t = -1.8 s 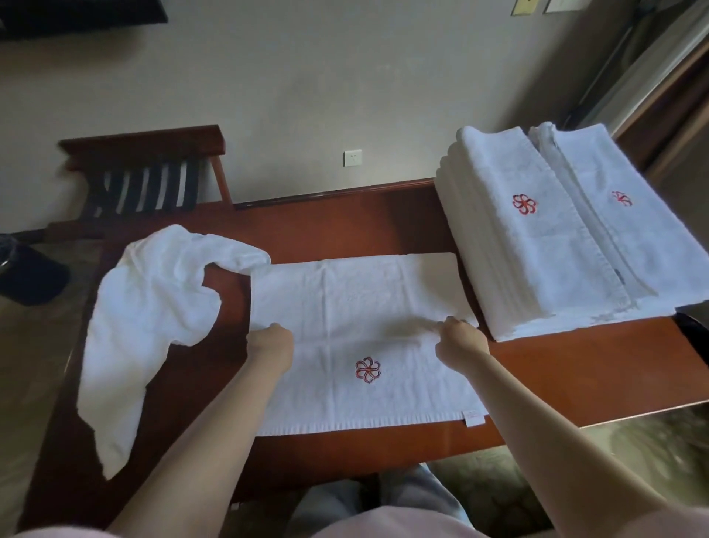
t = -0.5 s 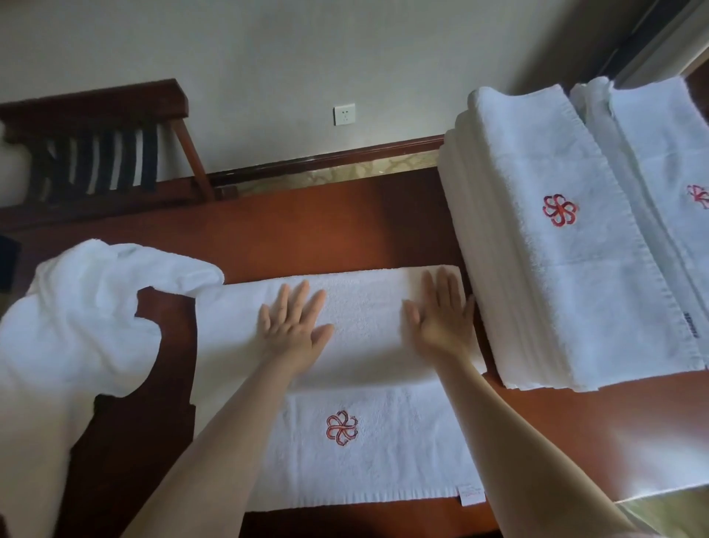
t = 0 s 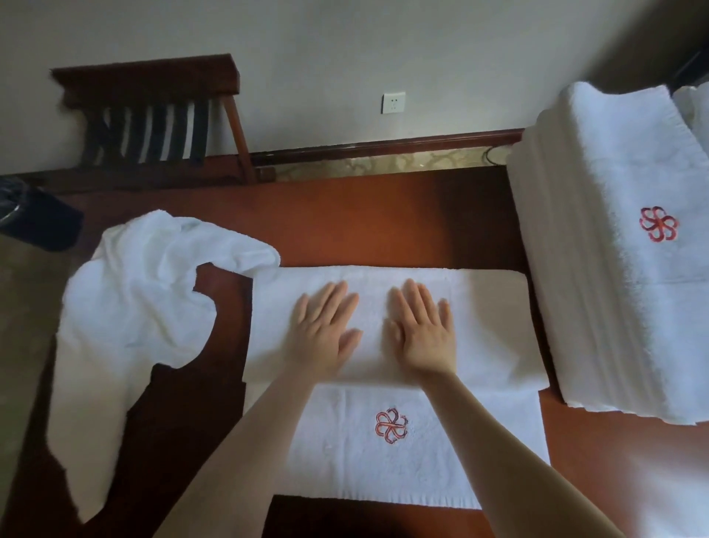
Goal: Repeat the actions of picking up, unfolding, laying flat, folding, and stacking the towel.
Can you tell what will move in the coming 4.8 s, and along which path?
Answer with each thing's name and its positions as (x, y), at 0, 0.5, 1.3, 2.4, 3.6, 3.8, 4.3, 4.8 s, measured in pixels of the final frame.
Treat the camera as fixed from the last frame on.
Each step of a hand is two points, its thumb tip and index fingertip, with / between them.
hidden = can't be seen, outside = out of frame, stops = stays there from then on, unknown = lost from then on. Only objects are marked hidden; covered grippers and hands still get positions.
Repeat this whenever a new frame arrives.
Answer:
left hand: (355, 328)/(351, 298) (320, 303)/(312, 275) (245, 375)/(259, 370) (266, 265)/(267, 259) (324, 319)/(337, 308) (353, 310)/(358, 279) (359, 309)/(356, 277) (315, 304)/(307, 275)
right hand: (394, 321)/(399, 294) (391, 320)/(396, 289) (504, 352)/(502, 349) (514, 290)/(509, 291) (432, 320)/(424, 290) (405, 313)/(406, 279) (466, 289)/(479, 261) (390, 313)/(396, 282)

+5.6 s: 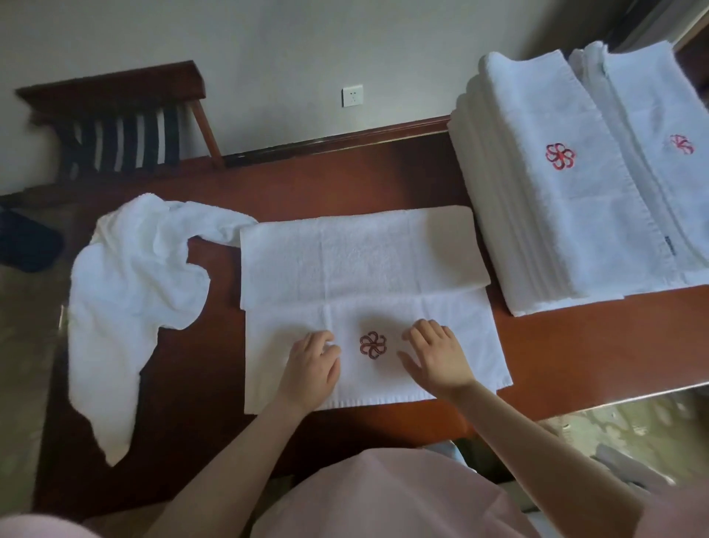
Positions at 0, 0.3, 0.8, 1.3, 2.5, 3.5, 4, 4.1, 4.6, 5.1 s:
white towel with red flower logo: (368, 307) (369, 311) (364, 285) (365, 259) (363, 260) (364, 260) (363, 258) (362, 259) (359, 259) (365, 259)
left hand: (335, 358)/(332, 362) (340, 415)/(334, 391) (295, 359)/(299, 350) (282, 233)/(287, 229) (307, 218)/(303, 221) (357, 255)/(359, 233) (348, 258)/(351, 239) (335, 260)/(334, 237) (275, 262)/(261, 242) (268, 275)/(262, 241)
right hand: (401, 354)/(408, 340) (422, 417)/(426, 388) (475, 343)/(466, 339) (456, 214)/(446, 212) (421, 205)/(420, 207) (404, 241)/(405, 221) (372, 241)/(367, 221) (368, 246)/(366, 224) (367, 247)/(366, 222) (389, 247)/(390, 226)

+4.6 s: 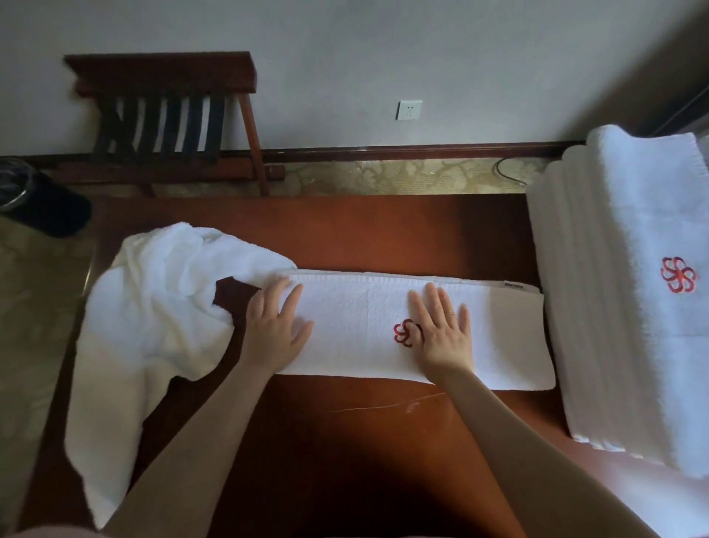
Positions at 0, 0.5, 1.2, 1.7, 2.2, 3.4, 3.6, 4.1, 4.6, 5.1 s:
white towel with red flower logo: (401, 329) (407, 331) (405, 338) (412, 350) (571, 309) outside outside outside outside outside
left hand: (308, 319)/(296, 291) (297, 330)/(296, 289) (302, 343)/(301, 304) (319, 321)/(320, 277) (485, 234)/(507, 176) outside outside outside outside outside
right hand: (413, 320)/(416, 289) (439, 326)/(443, 299) (504, 353)/(513, 307) (512, 355)/(520, 308) outside outside outside outside outside outside

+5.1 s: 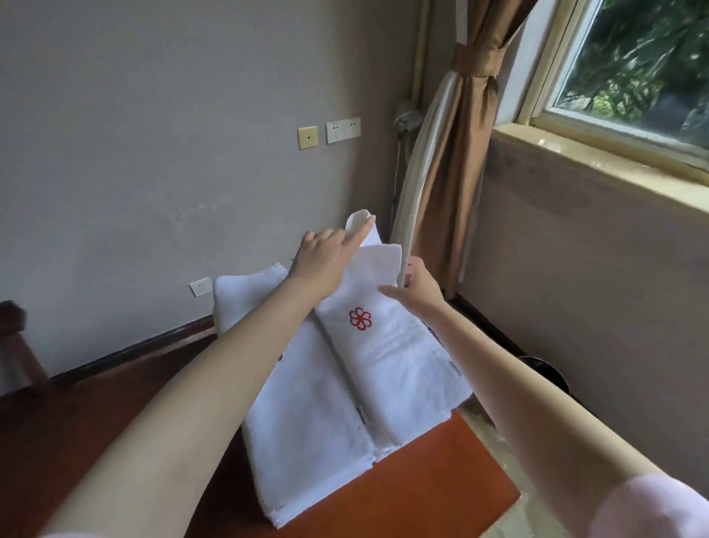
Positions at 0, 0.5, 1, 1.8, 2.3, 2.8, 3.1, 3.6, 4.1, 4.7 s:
left hand: (332, 254)/(368, 210) (313, 230)/(300, 197) (309, 273)/(301, 273) (317, 275)/(297, 286) (325, 299)/(313, 306) (351, 334)/(316, 321) (371, 342)/(356, 309) (371, 356)/(359, 334) (190, 406)/(190, 398) outside
right hand: (376, 288)/(405, 260) (355, 237)/(368, 252) (355, 265)/(370, 267) (363, 269)/(376, 264) (381, 288)/(384, 276) (400, 322)/(407, 308) (407, 329)/(406, 303) (400, 343)/(399, 320) (252, 397)/(251, 379) outside/(7, 533)

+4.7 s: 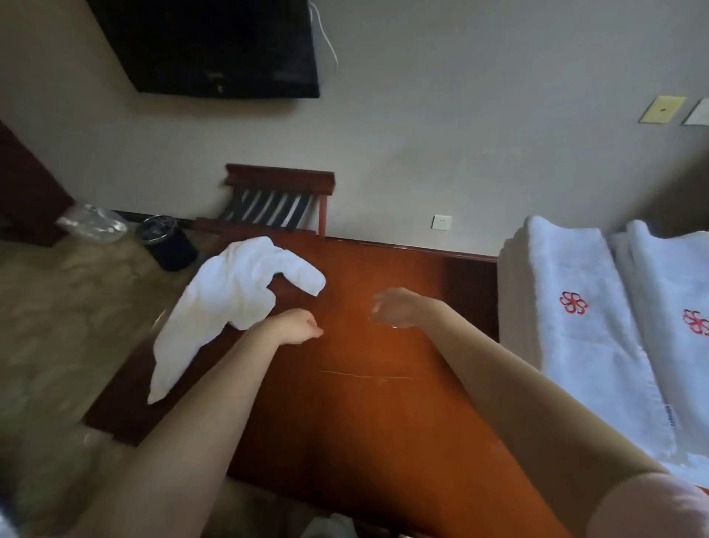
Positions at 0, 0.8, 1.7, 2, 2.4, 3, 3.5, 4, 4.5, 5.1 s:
white towel with red flower logo: (222, 297) (224, 292) (269, 297) (310, 351) (350, 375) (348, 361) (361, 353) (351, 329) (335, 322) (299, 314)
left hand: (323, 328)/(317, 326) (217, 288)/(197, 272) (254, 270)/(249, 275) (297, 325)/(289, 326) (356, 324)/(350, 310) (341, 287)/(330, 294) (363, 333)/(362, 313) (324, 327)/(323, 319) (268, 290)/(263, 296) (247, 259)/(250, 275)
right hand: (370, 315)/(371, 304) (274, 285)/(286, 281) (355, 259)/(351, 260) (392, 330)/(396, 339) (438, 381)/(442, 384) (404, 365)/(409, 356) (447, 337)/(455, 336) (388, 348)/(405, 331) (300, 347)/(311, 355) (238, 347)/(240, 339)

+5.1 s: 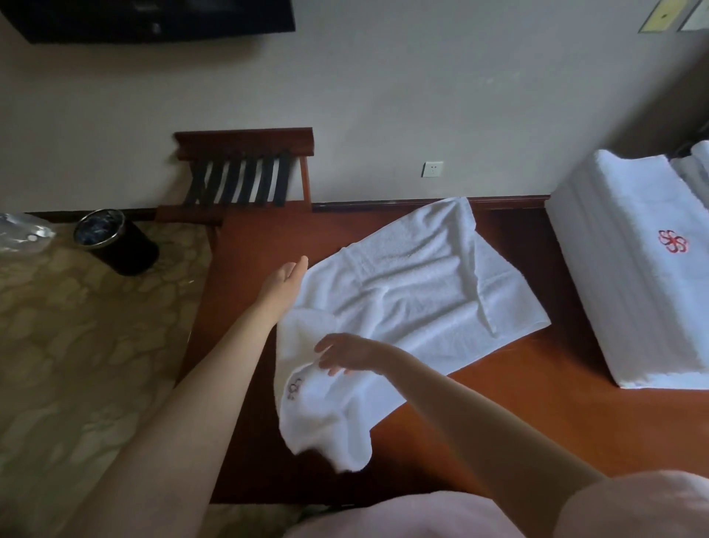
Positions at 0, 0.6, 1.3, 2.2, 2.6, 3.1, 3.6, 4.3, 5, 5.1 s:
white towel with red flower logo: (382, 311) (397, 317) (411, 317) (424, 335) (423, 309) (424, 316) (412, 333) (403, 349) (427, 385) (429, 393)
left hand: (303, 257)/(307, 275) (439, 268)/(430, 275) (446, 291)/(418, 258) (422, 264)/(403, 257) (428, 249)/(412, 230) (415, 245)/(397, 229) (383, 295)/(381, 299) (334, 374)/(326, 371) (333, 499)/(322, 496) outside/(333, 533)
right hand: (324, 365)/(316, 352) (489, 318)/(497, 304) (483, 291)/(495, 262) (480, 236)/(491, 241) (488, 219)/(497, 201) (480, 245)/(482, 229) (449, 296)/(443, 296) (443, 449)/(471, 438) (553, 498)/(564, 496) (574, 520)/(582, 514)

